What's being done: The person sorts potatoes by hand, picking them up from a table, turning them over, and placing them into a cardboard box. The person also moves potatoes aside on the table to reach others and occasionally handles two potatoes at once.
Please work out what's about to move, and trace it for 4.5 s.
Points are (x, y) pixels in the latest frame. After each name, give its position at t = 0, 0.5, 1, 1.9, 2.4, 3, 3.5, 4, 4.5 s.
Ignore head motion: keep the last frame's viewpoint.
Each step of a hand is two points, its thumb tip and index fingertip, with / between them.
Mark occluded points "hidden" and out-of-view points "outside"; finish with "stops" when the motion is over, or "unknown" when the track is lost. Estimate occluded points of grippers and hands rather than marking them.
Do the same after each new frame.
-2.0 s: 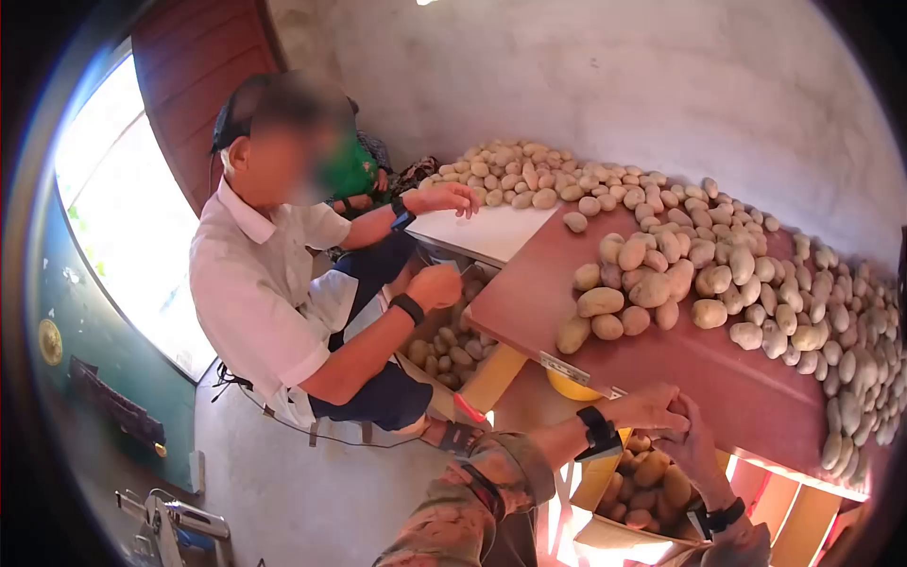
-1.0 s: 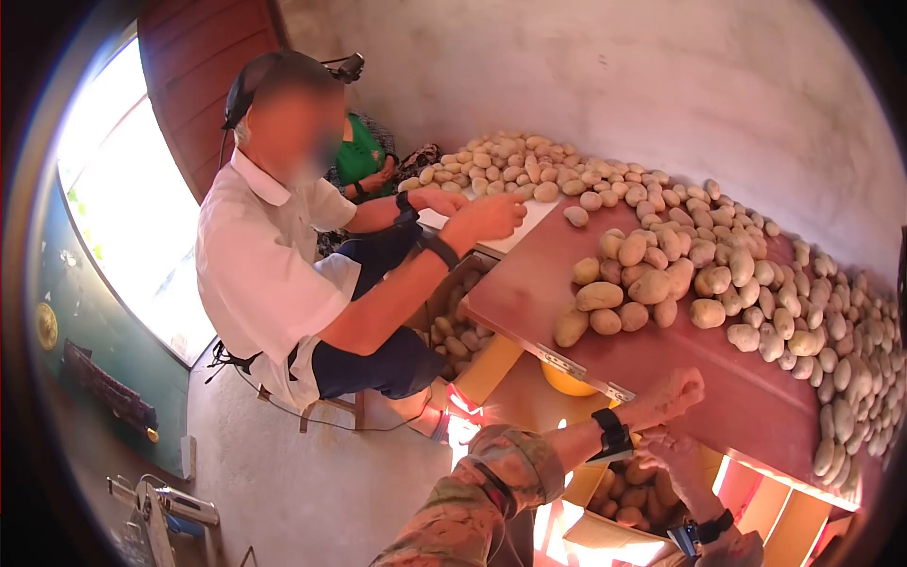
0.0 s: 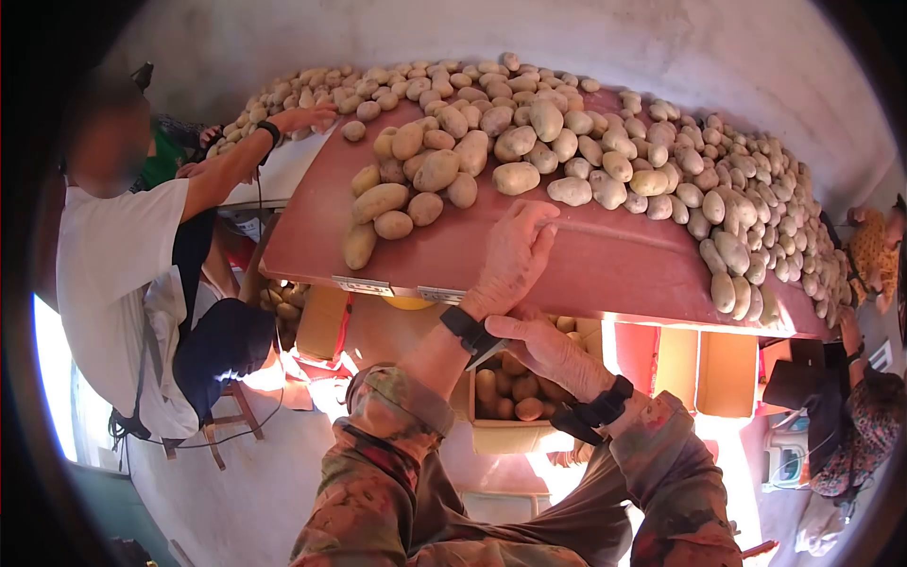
large tan potato: (435, 170) (435, 170) (435, 170) (435, 170) (437, 166) (445, 175) (446, 188) (464, 216) (513, 295)
small pinkish oval potato: (462, 190) (462, 190) (462, 190) (462, 190) (462, 190) (462, 190) (485, 196) stops
left hand: (551, 230)/(554, 212) (559, 235)/(568, 214) (517, 231)/(517, 222) (455, 213)/(452, 183) (440, 189)/(433, 147) (451, 204)/(463, 168) (462, 198)/(465, 174) (473, 233)/(479, 205) (534, 266)/(516, 264)
right hand: (489, 317)/(471, 308) (490, 333)/(475, 301) (502, 295)/(485, 299) (513, 305)/(511, 299) (510, 306)/(512, 303) (506, 328)/(505, 312) (506, 330)/(487, 298) (518, 333)/(506, 306) (521, 281)/(527, 252)

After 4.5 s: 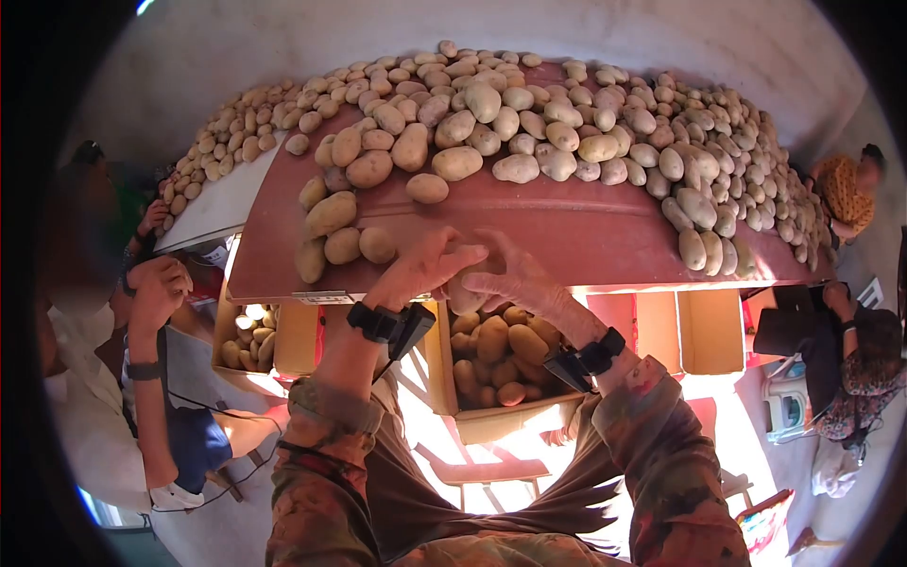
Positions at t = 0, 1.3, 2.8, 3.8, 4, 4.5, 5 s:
large tan potato: (471, 285) (489, 345) hidden hidden hidden hidden hidden
small round brown potato: (377, 244) (370, 242) (476, 329) hidden hidden hidden hidden
long tan potato: (330, 214) (330, 214) (330, 214) (408, 235) (459, 282) (484, 366) (497, 371)
left hand: (482, 254)/(467, 254) (375, 257)/(388, 234) (406, 240)/(397, 229) (407, 248)/(393, 217) (452, 288)/(447, 266) (345, 237)/(348, 221) (350, 256)/(351, 226)
right hand: (469, 273)/(475, 241) (483, 358)/(483, 355) (477, 341)/(482, 315) (466, 314)/(473, 285) (457, 302)/(466, 252) (490, 370)/(492, 351) (492, 366)/(494, 364)

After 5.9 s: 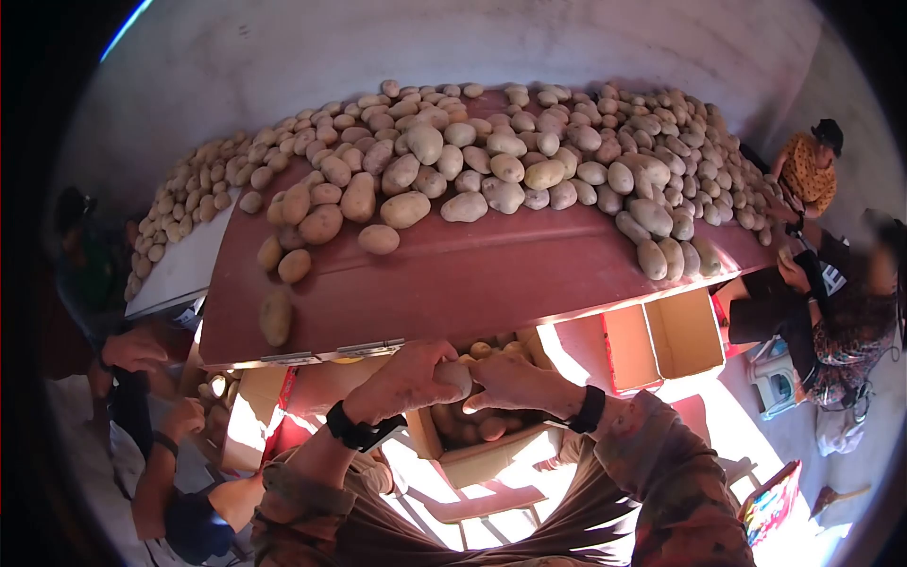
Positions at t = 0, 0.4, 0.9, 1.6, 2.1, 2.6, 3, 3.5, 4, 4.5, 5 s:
small oval brown potato: (452, 378) (455, 376) (489, 383) hidden hidden hidden hidden hidden hidden hidden hidden
left hand: (458, 395)/(452, 362) (465, 383)/(451, 361) (459, 378)/(445, 364) (458, 383)/(452, 360) (444, 366)/(442, 357) (455, 377)/(449, 362) (460, 378)/(455, 362) (464, 383)/(457, 369) stops
right hand: (471, 401)/(472, 371) (466, 403)/(453, 361) (497, 387)/(493, 366) (492, 401)/(500, 384) (460, 397)/(447, 369) (614, 514)/(558, 494) (607, 484)/(551, 469) (631, 471)/(576, 461) (633, 470)/(577, 465) (618, 473)/(562, 474) (625, 464)/(565, 471)

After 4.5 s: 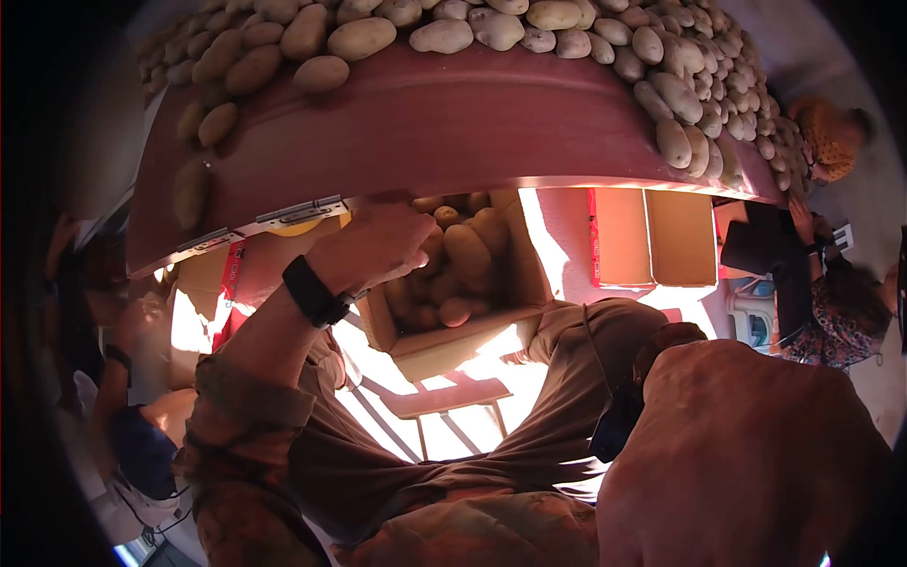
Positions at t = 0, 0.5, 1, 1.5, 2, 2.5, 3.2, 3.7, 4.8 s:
left hand: (422, 260)/(413, 240) (422, 262)/(412, 241) (432, 260)/(424, 243) (428, 254)/(425, 233) (442, 215)/(443, 191) (438, 226)/(440, 197) (447, 235)/(451, 209) (466, 248)/(477, 222) (609, 264)/(586, 239)
right hand: (690, 498)/(598, 506) (714, 493)/(614, 517) (571, 274)/(435, 234) (492, 154)/(483, 144) (505, 148)/(503, 135) (509, 157)/(509, 128) (540, 181)/(531, 151) (475, 103)/(486, 60) (275, 34)/outside

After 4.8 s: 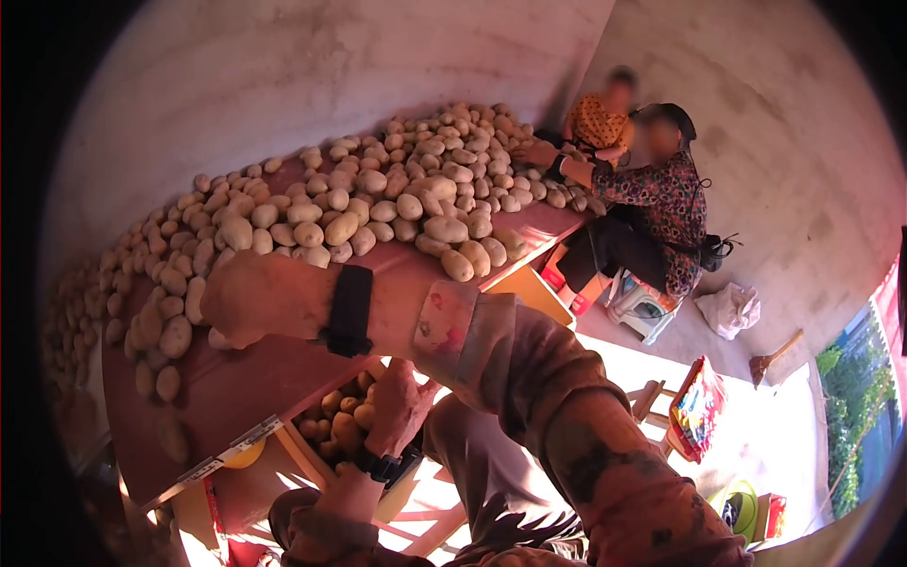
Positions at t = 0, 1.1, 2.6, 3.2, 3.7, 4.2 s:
left hand: (437, 374)/(418, 369) (494, 454)/(498, 458) (389, 400)/(397, 397) (376, 399)/(375, 395) (385, 405)/(384, 397) (362, 384)/(334, 357)
right hand: (230, 340)/(237, 317) (321, 292)/(326, 282) (292, 238)/(301, 196) (288, 233)/(300, 207) (292, 233)/(300, 210) (287, 264)/(295, 233)

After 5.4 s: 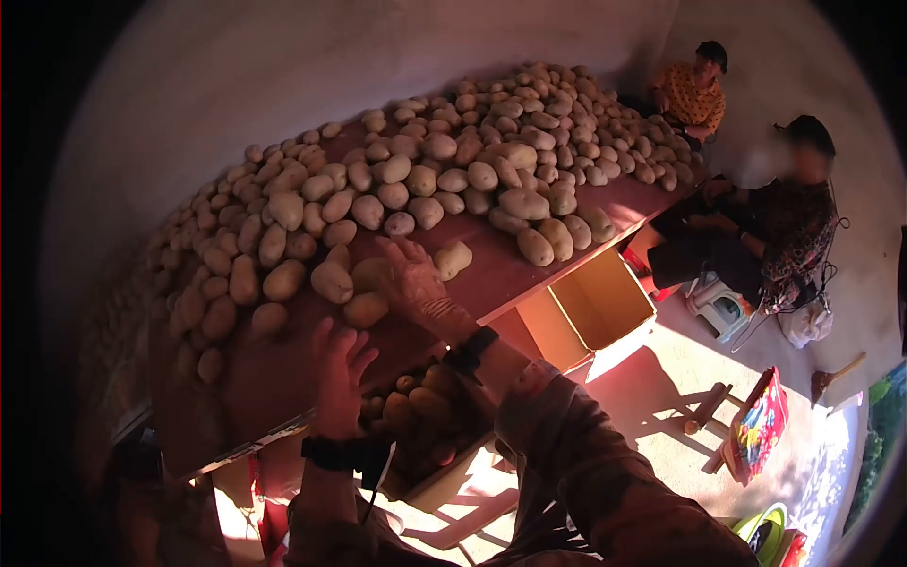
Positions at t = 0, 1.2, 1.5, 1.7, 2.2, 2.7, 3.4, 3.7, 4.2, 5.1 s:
pale knobbly potato: (332, 281) (332, 281) (332, 281) (332, 281) (304, 366) (333, 378) (388, 434) (393, 440) hidden hidden
pale yellow oblong potato: (452, 259) (402, 293) (405, 304) (403, 308) (397, 398) hidden hidden hidden hidden hidden
left hand: (345, 337)/(329, 322) (264, 336)/(269, 323) (269, 347)/(273, 336) (265, 353)/(268, 342) (307, 379)/(292, 348) (334, 401)/(317, 357) (319, 379)/(318, 368) (329, 380)/(324, 368) (343, 380)/(339, 372) (341, 375)/(341, 367)
right hand: (384, 279)/(380, 239) (402, 315)/(398, 277) (416, 320)/(403, 284) (419, 318)/(402, 282) (411, 402)/(397, 381) (382, 404)/(362, 374) (392, 447)/(386, 425) (391, 448)/(399, 431) (379, 390)/(373, 378) (352, 339)/(340, 314)

